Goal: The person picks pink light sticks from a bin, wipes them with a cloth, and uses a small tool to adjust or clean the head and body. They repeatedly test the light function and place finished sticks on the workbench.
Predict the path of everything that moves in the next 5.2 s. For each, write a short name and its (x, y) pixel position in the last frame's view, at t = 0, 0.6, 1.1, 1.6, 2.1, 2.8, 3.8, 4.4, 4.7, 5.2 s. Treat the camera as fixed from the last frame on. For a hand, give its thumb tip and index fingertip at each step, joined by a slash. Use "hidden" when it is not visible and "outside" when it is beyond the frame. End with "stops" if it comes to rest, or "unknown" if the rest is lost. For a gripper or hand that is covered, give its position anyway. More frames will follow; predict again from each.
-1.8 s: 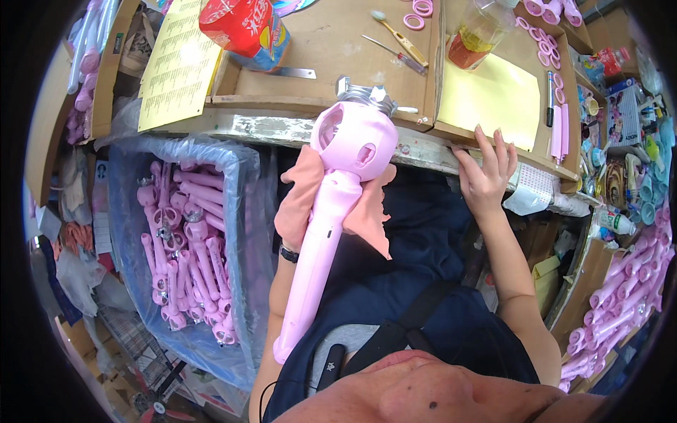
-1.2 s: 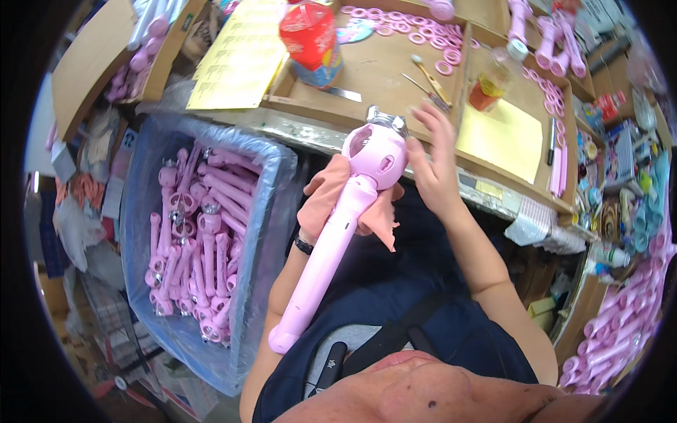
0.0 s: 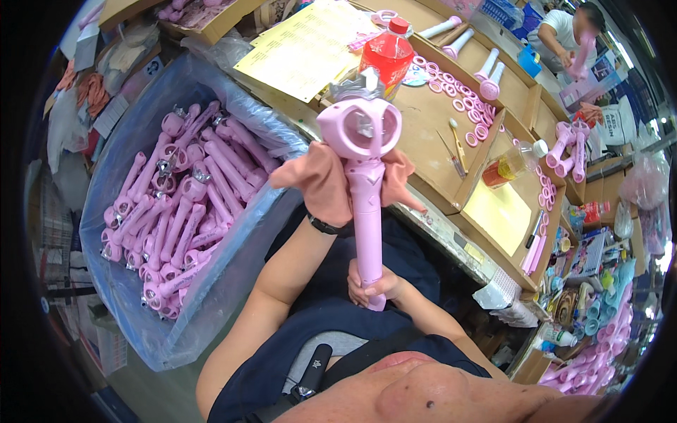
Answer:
pink light stick with silver crown: (366, 196) (377, 208) (370, 204) (369, 209) (335, 192) (442, 107) (411, 118) stops
salmon-orange cloth: (336, 182) (350, 201) (344, 195) (347, 196) (296, 180) (301, 240) (267, 209) (256, 187) (200, 224) (136, 312)
plastic bottle with red label: (385, 61) (385, 61) (385, 61) (385, 61) (385, 61) (385, 61) (332, 92) (346, 78) (395, 67) (376, 70)
left hand: (354, 162)/(349, 153) (395, 194)/(388, 157) (366, 169)/(363, 151) (348, 158)/(376, 147) (298, 126)/(344, 133) (270, 235)/(307, 223) (303, 199)/(310, 188) (240, 160)/(271, 146) (161, 209)/(184, 194) (122, 303)/(118, 285)
right hand: (374, 294)/(358, 283) (392, 166)/(417, 125) (410, 157)/(415, 123) (395, 172)/(410, 133) (346, 286)/(341, 260) (423, 132)/(448, 108) (341, 110)/(313, 83) (347, 85)/(339, 52) (378, 58)/(409, 44) (220, 259)/(214, 264)

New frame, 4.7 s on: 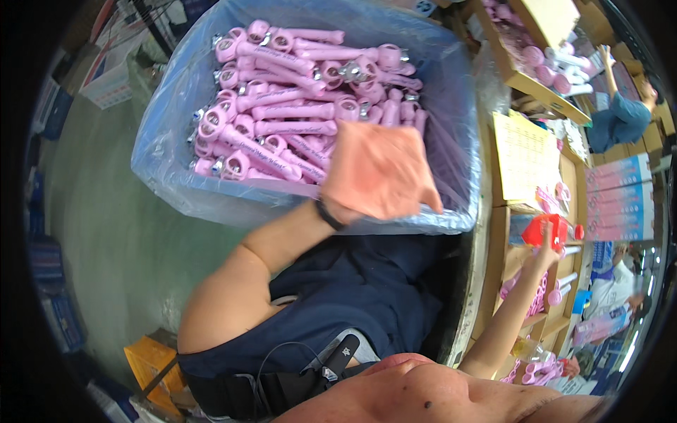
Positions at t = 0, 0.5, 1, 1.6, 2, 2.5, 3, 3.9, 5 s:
pink light stick with silver crown: (252, 149) (252, 149) (266, 143) (401, 201) (432, 227) (472, 254) (479, 282) (509, 288) (495, 290)
salmon-orange cloth: (380, 171) (196, 118) (194, 126) (386, 170) (431, 214) (396, 287) (424, 273) (401, 299) (437, 289)
left hand: (364, 114)/(400, 139) (194, 95)/(214, 81) (180, 109)/(195, 93) (379, 160)/(425, 146) (447, 222)/(454, 210) (420, 303)/(418, 292) (441, 289)/(447, 278) (421, 307)/(426, 284) (476, 275)/(458, 295)
right hand: (547, 221)/(561, 230) (303, 178)/(293, 174) (315, 184)/(301, 174) (381, 288)/(408, 254) (391, 290)/(416, 270) (494, 282)/(506, 263) (522, 259)/(530, 249) (540, 291)/(524, 258) (527, 270)/(513, 258)

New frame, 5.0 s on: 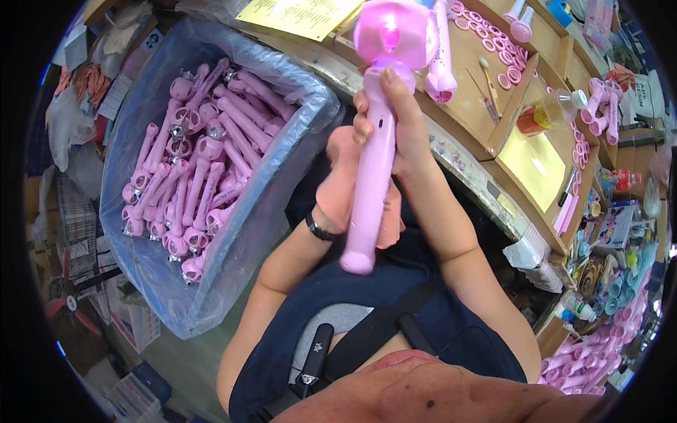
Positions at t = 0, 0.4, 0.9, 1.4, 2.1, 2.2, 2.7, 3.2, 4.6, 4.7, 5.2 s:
pink light stick with silver crown: (379, 132) (404, 127) (417, 121) (403, 131) (345, 174) (344, 174) (362, 188) (357, 186) (367, 192) stops
salmon-orange cloth: (347, 190) (352, 209) (358, 216) (325, 168) (279, 163) (299, 187) (278, 163) (276, 168) (285, 143) (287, 142) (284, 167)
left hand: (365, 133)/(382, 164) (390, 217)/(392, 230) (386, 177)/(399, 204) (292, 148)/(328, 135) (291, 110)/(289, 102) (338, 132)/(303, 129) (324, 138)/(309, 116) (294, 131)/(302, 125) (328, 120)/(346, 116) (336, 112)/(367, 126) (304, 125)/(305, 112)
right hand: (396, 63)/(375, 72) (440, 56)/(389, 53) (471, 52)/(418, 37) (380, 125)/(386, 93) (358, 192)/(368, 130) (357, 180)/(365, 128) (351, 207)/(341, 165) (349, 191)/(360, 179) (389, 166)/(357, 208) (386, 162)/(352, 205) (370, 183)/(360, 196)

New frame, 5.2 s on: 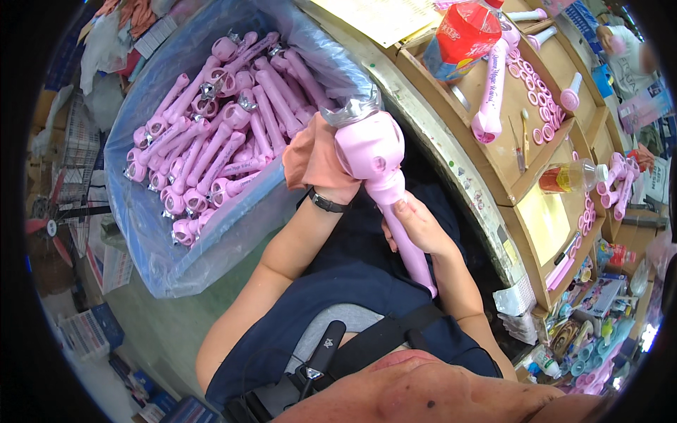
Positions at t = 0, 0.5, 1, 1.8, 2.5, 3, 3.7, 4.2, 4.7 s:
pink light stick with silver crown: (391, 201) (370, 169) (375, 172) (365, 160) (365, 161) (375, 158) (541, 128) (511, 111) (511, 111)
salmon-orange cloth: (317, 159) (341, 159) (349, 163) (357, 152) (344, 151) (351, 158) (253, 124) (161, 178) (152, 191)
left hand: (350, 123)/(352, 111) (338, 124)/(385, 130) (348, 128)/(367, 116) (336, 91)/(374, 83) (340, 101)/(367, 116) (391, 157)/(406, 142) (213, 117)/(255, 73) (145, 172)/(156, 147) (145, 176)/(149, 172)
right hand: (397, 198)/(381, 207) (403, 151)/(407, 142) (375, 111)/(383, 64) (396, 98)/(395, 61) (403, 148)/(421, 113) (356, 224)/(368, 202) (511, 141)/(518, 139) (526, 112)/(536, 105) (292, 181)/(288, 165)

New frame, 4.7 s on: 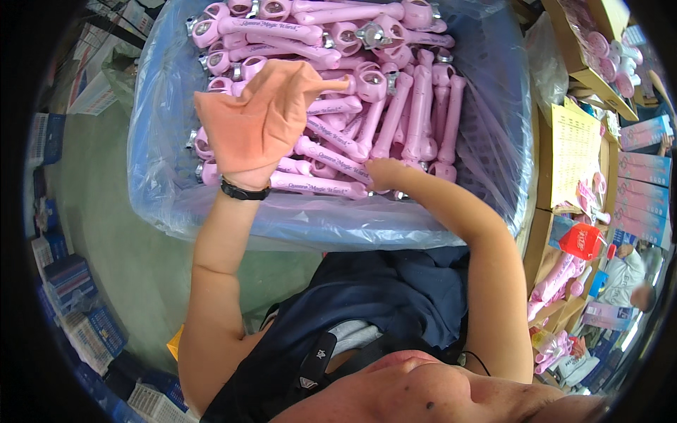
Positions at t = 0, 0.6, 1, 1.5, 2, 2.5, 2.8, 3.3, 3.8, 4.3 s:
pink light stick with silver crown: (320, 154) (418, 148) (427, 217) (476, 190) (477, 198) (517, 246) (518, 253) (504, 260) (450, 272) (446, 278)
salmon-orange cloth: (257, 118) (245, 127) (435, 204) (460, 257) (462, 262) (434, 285) (429, 287) (431, 299) (468, 266) (466, 267)
left hand: (261, 86)/(274, 86) (236, 100)/(284, 75) (435, 169)/(469, 162) (487, 259)/(485, 254) (477, 283)/(483, 275) (451, 295)/(464, 278) (449, 275)/(453, 270) (442, 311)/(447, 302) (503, 267)/(509, 244) (491, 260)/(499, 249)
right hand: (368, 189)/(371, 168) (425, 264)/(426, 223) (433, 307)/(427, 284) (439, 286)/(455, 280) (436, 297)/(451, 273) (579, 267)/(581, 246) (582, 293)/(584, 253) (551, 275)/(558, 246) (448, 287)/(478, 265) (442, 293)/(471, 273)

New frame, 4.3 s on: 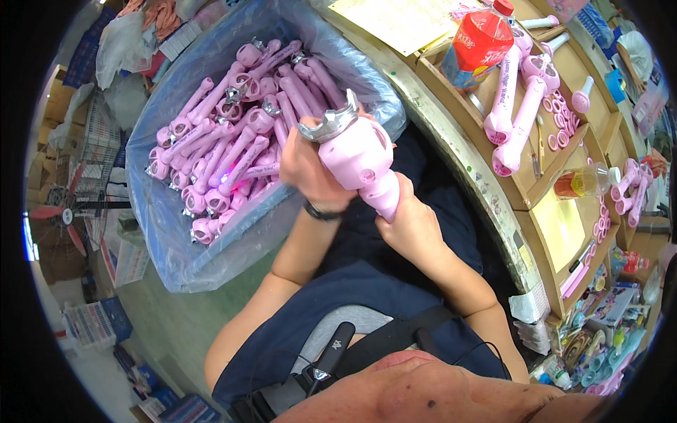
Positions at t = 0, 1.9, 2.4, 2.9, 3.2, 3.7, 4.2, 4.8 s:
pink light stick with silver crown: (384, 199) (391, 205) (396, 206) (394, 199) (397, 199) (395, 202) (386, 167) (473, 227)
salmon-orange cloth: (313, 169) (320, 178) (326, 182) (331, 166) (341, 168) (340, 170) (349, 160) (482, 209)
left hand: (356, 146)/(316, 132) (372, 151)/(342, 139) (356, 147)/(340, 139) (345, 133)/(342, 128) (333, 125)/(322, 122) (371, 140)/(377, 129) (345, 135)/(380, 117) (501, 198)/(511, 193)
right hand: (381, 214)/(393, 176) (379, 234)/(390, 212) (412, 213)/(386, 220) (381, 228)/(391, 215) (382, 226)/(393, 213) (387, 234)/(386, 222) (470, 230)/(474, 226) (528, 266)/(536, 263)

